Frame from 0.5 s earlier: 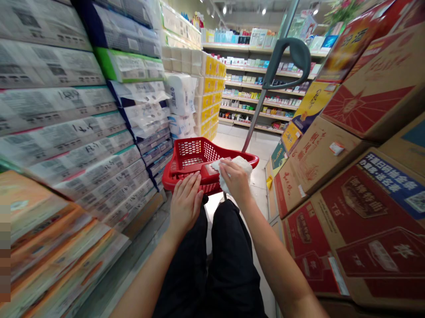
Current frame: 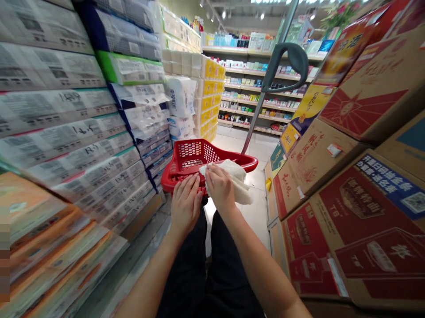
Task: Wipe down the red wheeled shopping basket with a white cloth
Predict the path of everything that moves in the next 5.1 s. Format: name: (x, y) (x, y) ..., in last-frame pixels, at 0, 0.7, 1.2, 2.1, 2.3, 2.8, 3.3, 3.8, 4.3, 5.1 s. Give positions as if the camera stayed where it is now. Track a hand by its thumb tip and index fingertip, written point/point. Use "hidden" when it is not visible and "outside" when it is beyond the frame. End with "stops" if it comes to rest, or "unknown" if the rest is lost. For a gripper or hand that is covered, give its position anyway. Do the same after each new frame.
white cloth: (230, 179) (243, 177) (240, 172) (243, 172) (241, 177) (246, 173) (238, 180) (232, 190) (239, 187) (235, 183)
left hand: (200, 193)/(201, 177) (200, 193)/(201, 177) (200, 193)/(202, 176) (200, 193)/(202, 177) (200, 193)/(202, 177) (198, 194)/(200, 177) (175, 192)/(178, 177) (206, 184)/(207, 167) (204, 180)/(206, 166) (207, 180)/(209, 166)
right hand: (208, 172)/(202, 171) (221, 165)/(216, 166) (231, 163)/(226, 164) (234, 162)/(228, 163) (222, 166)/(216, 166) (237, 162)/(231, 164) (225, 172)/(220, 174) (203, 180)/(202, 174) (234, 167)/(228, 171) (231, 177)/(224, 176)

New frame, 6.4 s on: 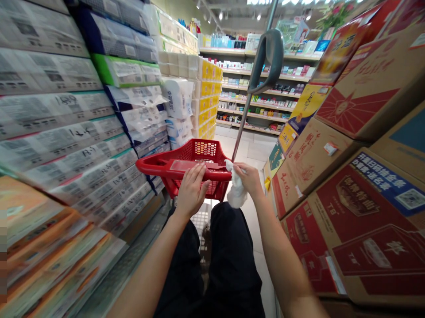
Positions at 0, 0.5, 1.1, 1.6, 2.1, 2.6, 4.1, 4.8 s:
left hand: (209, 181)/(208, 166) (208, 181)/(207, 166) (209, 182)/(207, 166) (209, 181)/(207, 166) (207, 181)/(207, 166) (207, 181)/(207, 166) (207, 181)/(207, 166) (216, 185)/(218, 168)
right hand: (233, 166)/(229, 168) (223, 170)/(217, 171) (238, 164)/(232, 164) (213, 171)/(208, 170) (237, 166)/(231, 165) (215, 170)/(211, 170) (234, 163)/(229, 166) (217, 157)/(213, 153)

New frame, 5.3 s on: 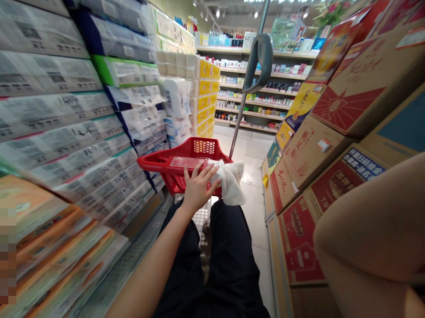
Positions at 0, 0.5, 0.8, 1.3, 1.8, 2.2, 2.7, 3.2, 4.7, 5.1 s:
white cloth: (228, 180) (228, 181) (226, 179) (231, 188) (224, 196) (224, 168) (219, 175) (229, 173) (220, 173) (225, 176)
left hand: (219, 180)/(219, 168) (220, 181)/(219, 168) (224, 181)/(218, 166) (226, 185)/(226, 171) (219, 178)/(220, 171) (207, 168)/(208, 158) (199, 173)/(207, 160) (201, 180)/(204, 162) (198, 179)/(204, 162) (202, 175)/(205, 162)

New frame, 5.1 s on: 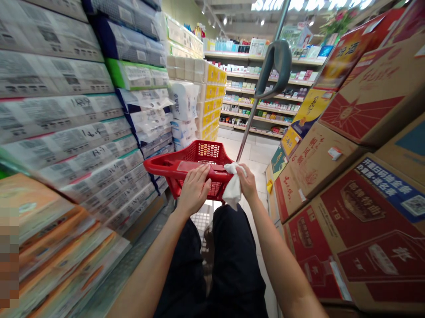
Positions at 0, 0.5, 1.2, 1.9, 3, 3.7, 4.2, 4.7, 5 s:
right hand: (238, 168)/(233, 168) (217, 178)/(216, 170) (222, 178)/(221, 170) (239, 165)/(233, 168) (232, 171)/(227, 168) (242, 168)/(234, 167) (213, 179)/(211, 168) (242, 167)/(235, 166) (227, 177)/(224, 171)

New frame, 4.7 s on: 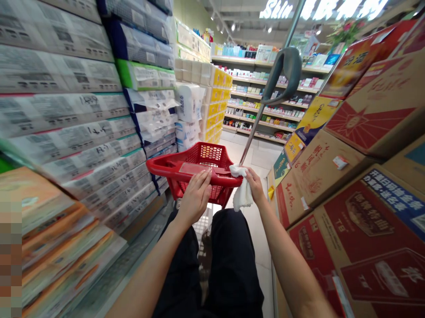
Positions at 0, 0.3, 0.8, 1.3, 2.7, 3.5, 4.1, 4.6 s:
white cloth: (241, 185) (233, 184) (233, 186) (232, 186) (216, 200) (220, 196) stops
left hand: (210, 187)/(214, 171) (210, 187)/(214, 171) (210, 187)/(214, 171) (209, 187)/(213, 171) (179, 187)/(191, 175) (184, 183)/(196, 172) stops
right hand: (245, 172)/(238, 170) (229, 181)/(226, 175) (234, 180)/(230, 175) (229, 177)/(227, 173) (220, 192)/(216, 189) (220, 196)/(215, 187) (210, 203)/(205, 193) (209, 198)/(203, 187)

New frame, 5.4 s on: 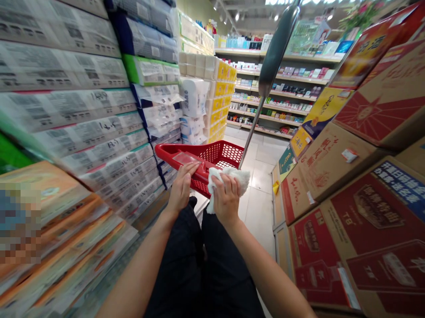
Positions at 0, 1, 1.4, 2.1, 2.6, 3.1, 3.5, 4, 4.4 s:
white cloth: (226, 185) (226, 189) (224, 182) (231, 187) (229, 185) (235, 186) (231, 185) (229, 181) (235, 185)
left hand: (189, 174)/(201, 165) (190, 175)/(201, 165) (191, 175)/(202, 165) (200, 184)/(206, 167) stops
right hand: (215, 187)/(210, 177) (229, 187)/(224, 178) (202, 179)/(202, 168) (237, 185)/(232, 175) (206, 182)/(205, 169) (239, 185)/(234, 176) (222, 191)/(219, 178) (211, 186)/(205, 174) (238, 185)/(232, 177)

